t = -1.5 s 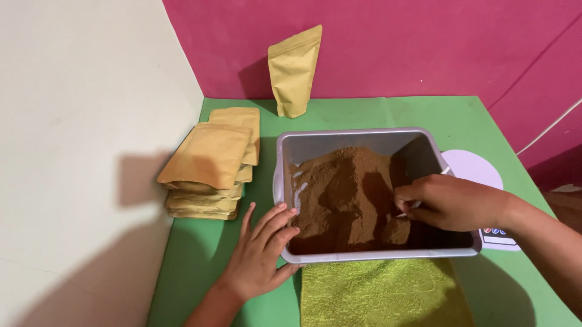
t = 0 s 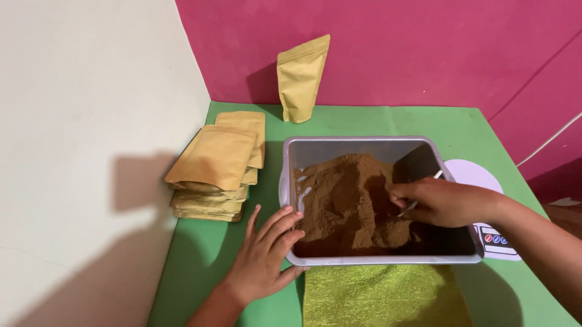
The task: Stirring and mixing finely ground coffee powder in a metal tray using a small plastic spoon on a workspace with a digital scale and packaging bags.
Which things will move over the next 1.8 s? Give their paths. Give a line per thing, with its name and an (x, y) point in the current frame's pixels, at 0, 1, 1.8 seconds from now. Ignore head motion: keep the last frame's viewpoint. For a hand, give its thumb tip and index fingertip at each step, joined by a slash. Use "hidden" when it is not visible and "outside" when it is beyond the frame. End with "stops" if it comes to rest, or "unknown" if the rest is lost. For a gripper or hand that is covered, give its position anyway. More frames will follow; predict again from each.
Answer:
small white plastic spoon: (414, 204) (391, 172) (406, 213)
right hand: (406, 217)/(413, 209) (387, 180)/(397, 184) (410, 224)/(406, 220)

